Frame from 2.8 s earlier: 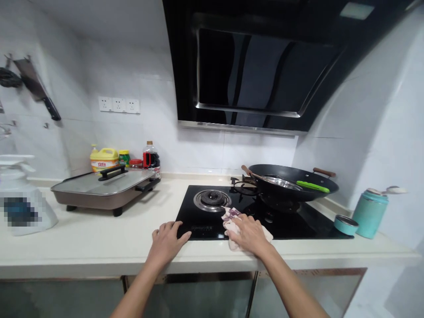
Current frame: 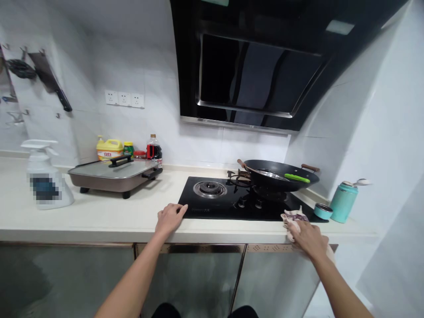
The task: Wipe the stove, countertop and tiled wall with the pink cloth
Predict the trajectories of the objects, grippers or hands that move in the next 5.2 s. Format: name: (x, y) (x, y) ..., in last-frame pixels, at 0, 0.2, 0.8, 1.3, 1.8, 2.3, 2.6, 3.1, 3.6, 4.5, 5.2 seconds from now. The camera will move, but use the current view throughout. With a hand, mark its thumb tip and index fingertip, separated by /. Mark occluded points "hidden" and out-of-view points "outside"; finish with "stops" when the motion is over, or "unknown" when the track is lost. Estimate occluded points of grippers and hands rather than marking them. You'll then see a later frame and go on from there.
pink cloth with purple pattern: (297, 226) (253, 225) (200, 233) (223, 233) (183, 234) (102, 235) (149, 238) (234, 243) (146, 241) (235, 238) (209, 234)
left hand: (186, 205)/(184, 210) (186, 205)/(185, 210) (200, 220)/(200, 209) (243, 247)/(232, 223) (191, 247)/(188, 216) (96, 255)/(113, 220) (145, 257)/(150, 226) (234, 255)/(235, 232) (140, 240)/(149, 228) (235, 234)/(236, 229) (191, 226)/(197, 217)
right hand: (288, 224)/(288, 224) (243, 225)/(249, 223) (205, 210)/(202, 200) (244, 216)/(242, 218) (244, 219)/(241, 218) (242, 219)/(240, 219) (241, 218)/(240, 218) (242, 217)/(240, 220) (242, 218)/(239, 218) (244, 213)/(242, 216) (205, 250)/(210, 224)

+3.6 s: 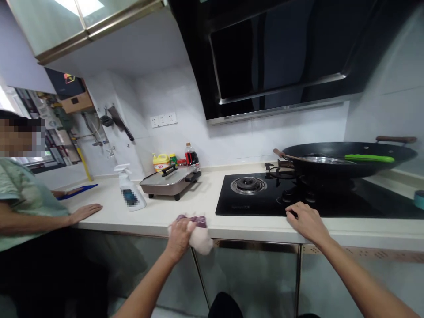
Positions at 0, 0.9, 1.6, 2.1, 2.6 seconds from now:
pink cloth with purple pattern: (197, 233) (283, 234) (252, 229) (286, 228) (389, 236)
left hand: (193, 232)/(197, 223) (282, 230)/(283, 224) (232, 221)/(237, 213) (225, 211)/(225, 211) (227, 210)/(226, 211)
right hand: (289, 213)/(285, 213) (290, 207)/(288, 210) (251, 244)/(252, 219) (298, 245)/(288, 221) (404, 247)/(387, 222)

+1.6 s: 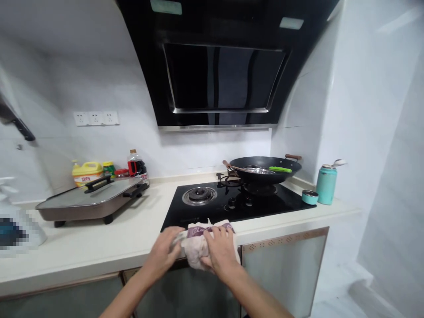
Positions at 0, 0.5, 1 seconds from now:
pink cloth with purple pattern: (201, 245) (231, 235) (294, 227)
left hand: (179, 240)/(186, 229) (173, 229)/(173, 230) (175, 228)/(175, 230)
right hand: (199, 261)/(201, 233) (241, 250)/(233, 229) (301, 233)/(293, 216)

